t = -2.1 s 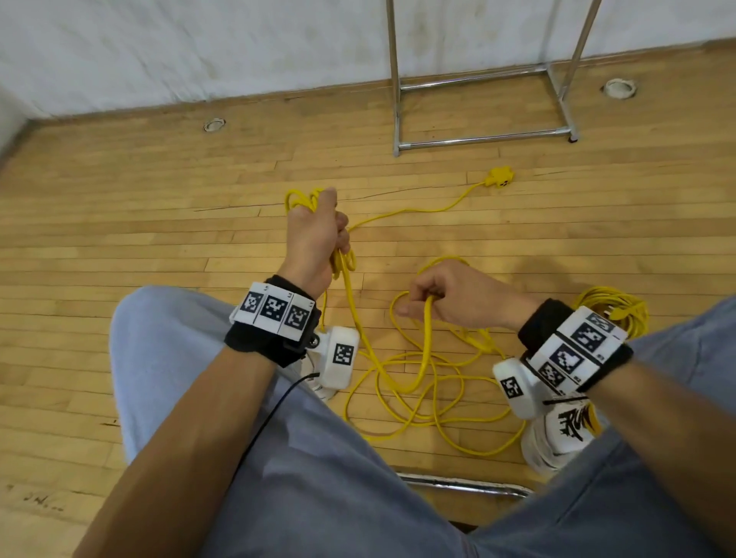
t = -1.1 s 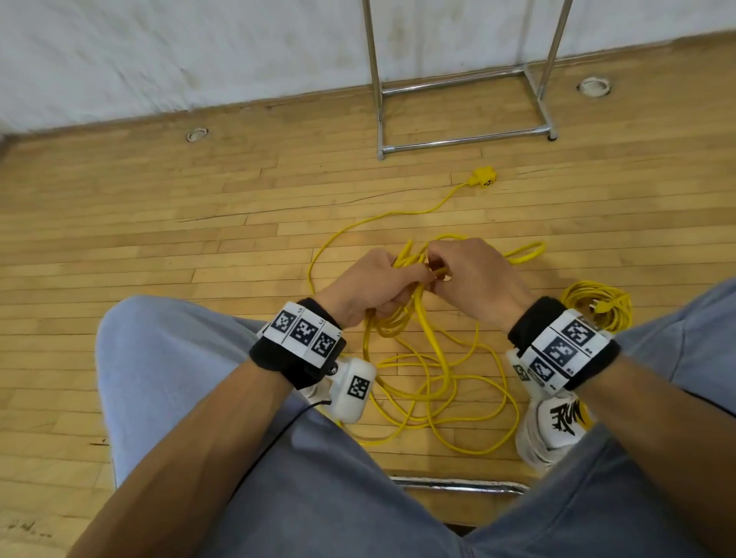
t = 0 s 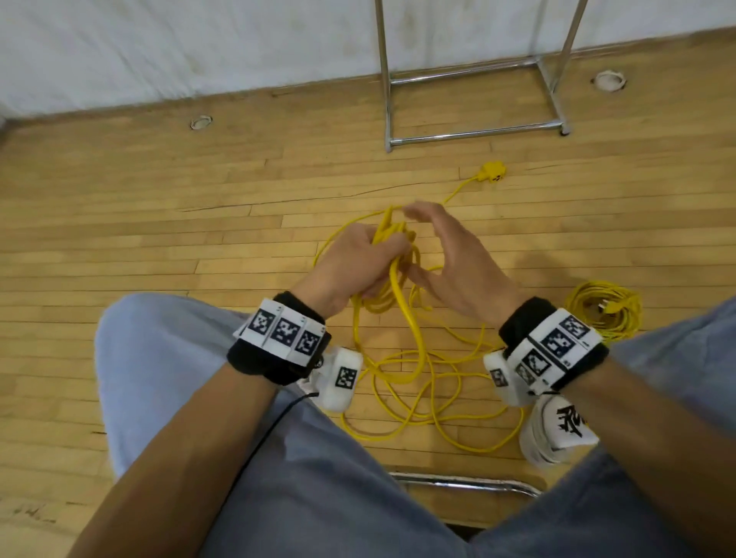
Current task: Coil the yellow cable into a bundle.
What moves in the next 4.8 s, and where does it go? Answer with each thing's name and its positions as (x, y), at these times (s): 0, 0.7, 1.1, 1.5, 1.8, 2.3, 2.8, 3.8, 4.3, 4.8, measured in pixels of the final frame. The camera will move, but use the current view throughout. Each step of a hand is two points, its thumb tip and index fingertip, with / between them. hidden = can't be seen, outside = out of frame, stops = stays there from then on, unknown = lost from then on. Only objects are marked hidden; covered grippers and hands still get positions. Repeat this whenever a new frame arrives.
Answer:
long yellow extension cable: (393, 262) (383, 232) (349, 216) (363, 235) (375, 233) (338, 215) (408, 263) (378, 223) (386, 219) (356, 166)
left hand: (407, 244)/(399, 265) (370, 187)/(364, 219) (321, 165)/(323, 189) (355, 192)/(346, 218) (367, 189)/(357, 218) (316, 167)/(313, 191) (421, 233)/(397, 265) (402, 212)/(417, 248) (383, 181)/(397, 198) (300, 116)/(308, 141)
right hand: (403, 266)/(403, 212) (394, 299)/(388, 284) (440, 307)/(460, 328) (447, 282)/(444, 290) (473, 204)/(477, 233) (493, 229)/(508, 253) (478, 236)/(475, 241) (423, 247)/(408, 200) (409, 240)/(410, 252) (430, 281)/(463, 322)

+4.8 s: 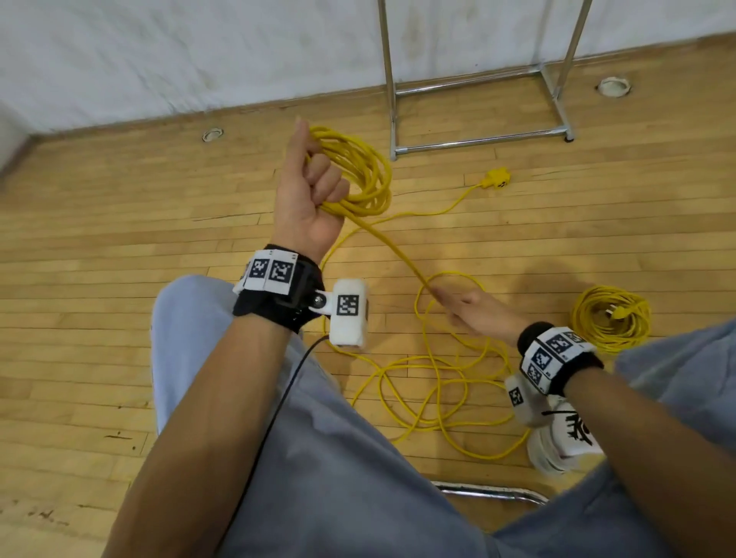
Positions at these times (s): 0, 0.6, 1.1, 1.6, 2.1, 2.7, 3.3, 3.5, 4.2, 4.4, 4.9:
long yellow extension cable: (359, 175) (379, 206) (387, 248) (399, 227) (394, 194) (381, 169) (383, 131) (401, 160) (371, 154) (392, 181) (360, 131)
left hand: (305, 128)/(312, 152) (344, 156)/(339, 179) (400, 211)/(381, 235) (404, 165)/(436, 211) (378, 146)/(394, 169) (359, 112)/(347, 140) (349, 71)/(350, 92) (391, 111)/(367, 128) (392, 143)/(398, 163) (381, 138)/(409, 163) (387, 105)/(398, 128)
right hand: (433, 285)/(466, 326) (489, 251)/(494, 276) (460, 178)/(431, 186) (414, 195)/(390, 176) (406, 207)/(410, 222) (385, 216)/(427, 226) (449, 188)/(475, 195) (451, 179)/(472, 181) (398, 142)/(382, 129) (401, 151)/(390, 132) (399, 139)/(411, 143)

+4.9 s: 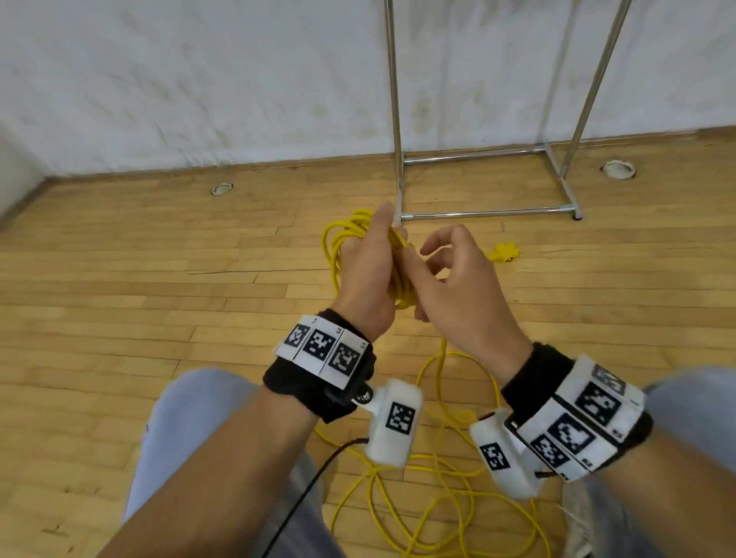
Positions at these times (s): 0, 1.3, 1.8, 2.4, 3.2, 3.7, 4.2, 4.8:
long yellow extension cable: (359, 236) (372, 247) (374, 301) (374, 296) (400, 334) (379, 305) (371, 274) (367, 259)
left hand: (392, 208)/(404, 235) (338, 193)/(335, 217) (369, 262)/(354, 280) (407, 272)/(397, 317) (383, 272)/(434, 316) (368, 241)/(390, 277) (377, 220)/(366, 226) (348, 212)/(327, 227)
right hand: (404, 249)/(418, 254) (383, 311)/(436, 334) (421, 303)/(472, 313) (416, 288)/(408, 285) (408, 315)/(402, 294) (397, 309)/(388, 269) (385, 290)/(404, 284) (378, 321)/(432, 341)

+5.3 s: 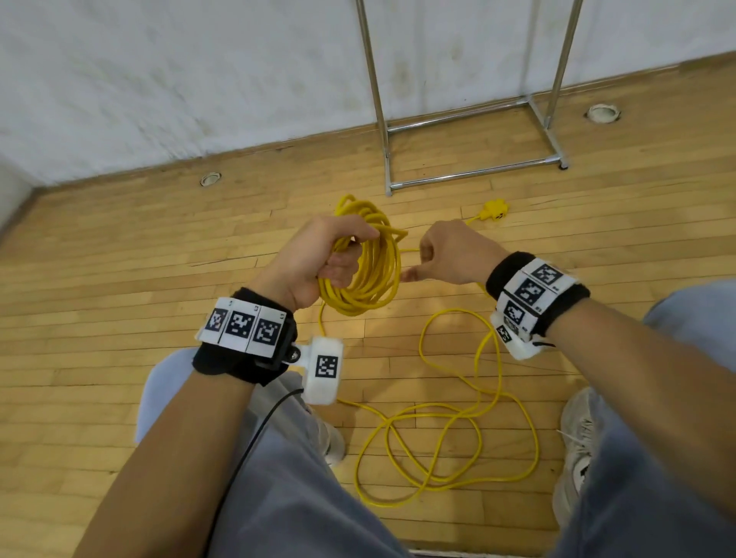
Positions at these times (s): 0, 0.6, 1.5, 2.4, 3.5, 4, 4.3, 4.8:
long yellow extension cable: (374, 259) (365, 273) (379, 247) (391, 259) (384, 270) (365, 225) (357, 239) (388, 277)
left hand: (373, 238)/(352, 243) (378, 246)/(363, 253) (410, 253)/(398, 265) (419, 255)/(402, 273) (391, 235)/(390, 249) (327, 182)/(327, 199) (319, 193)/(319, 211) (390, 244)/(380, 257)
right hand: (395, 276)/(429, 270) (407, 238)/(393, 254) (412, 266)/(398, 270) (425, 263)/(429, 276) (390, 299)/(390, 275) (372, 295)/(418, 329) (406, 292)/(457, 314) (454, 259)/(453, 268)

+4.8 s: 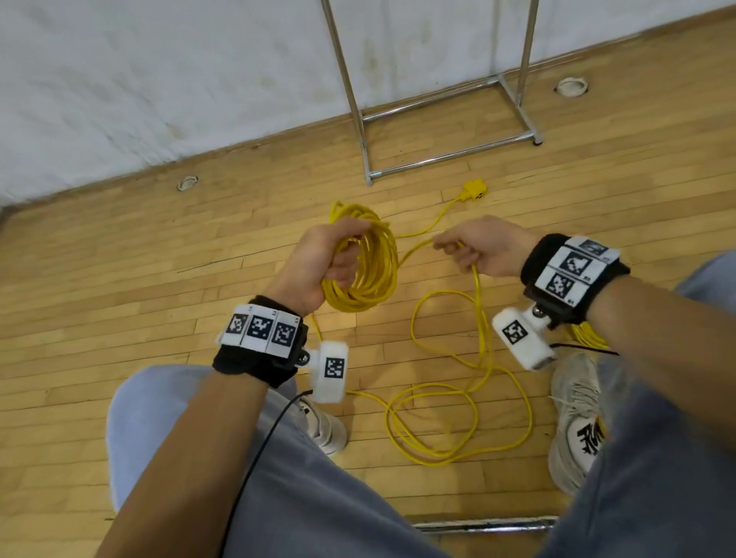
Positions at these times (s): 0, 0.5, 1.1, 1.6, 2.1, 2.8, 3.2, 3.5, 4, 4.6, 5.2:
long yellow extension cable: (370, 260) (386, 272) (383, 283) (386, 284) (368, 256) (328, 194) (334, 247) (370, 293) (372, 285) (359, 269) (361, 272)
left hand: (368, 227)/(359, 240) (377, 211)/(383, 246) (368, 216)/(391, 269) (380, 217)/(401, 269) (363, 212)/(372, 236) (272, 149)/(285, 166) (308, 204)/(309, 225) (383, 264)/(369, 285) (395, 260)/(382, 276) (373, 244)/(367, 265) (341, 222)/(365, 248)
right hand: (434, 238)/(434, 247) (384, 238)/(387, 250) (391, 260)/(369, 255) (385, 247)/(383, 260) (373, 248)/(393, 243) (351, 266)/(401, 293) (392, 255)/(425, 270) (392, 268)/(415, 263) (398, 258)/(417, 250) (377, 232)/(377, 257) (378, 240)/(350, 245)

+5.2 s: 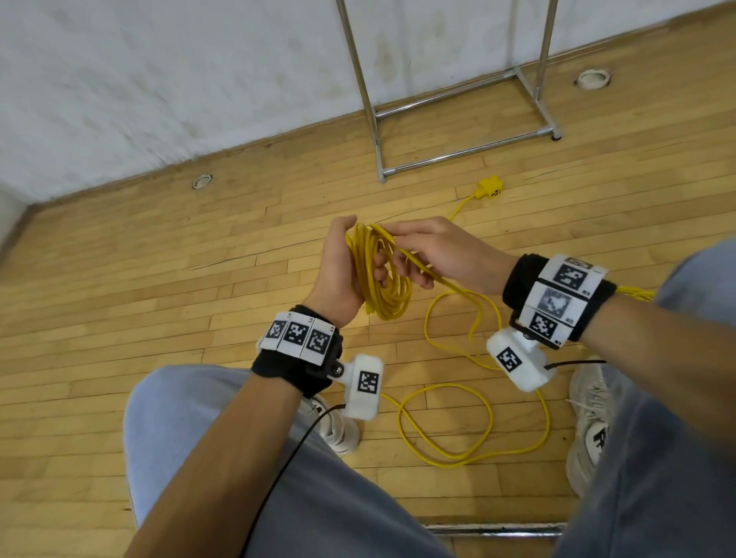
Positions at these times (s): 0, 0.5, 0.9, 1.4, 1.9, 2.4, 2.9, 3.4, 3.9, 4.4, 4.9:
long yellow extension cable: (377, 272) (385, 292) (383, 290) (372, 274) (356, 254) (366, 241) (392, 250) (388, 254) (384, 239) (402, 258) (410, 297)
left hand: (357, 221)/(382, 247) (356, 236)/(383, 264) (359, 232)/(383, 260) (353, 223)/(374, 243) (333, 214)/(358, 220) (350, 207)/(338, 214) (376, 227)/(361, 237) (388, 234)/(374, 244) (391, 245)/(371, 263) (423, 289)/(397, 296) (439, 296)/(434, 297)
right hand: (395, 239)/(367, 244) (385, 256)/(375, 270) (384, 266)/(366, 255) (379, 276)/(363, 264) (373, 292)/(375, 279) (366, 297)/(387, 307) (420, 211)/(395, 231) (394, 204)/(382, 239) (383, 229)/(383, 223) (409, 266)/(399, 194) (407, 273)/(392, 252)

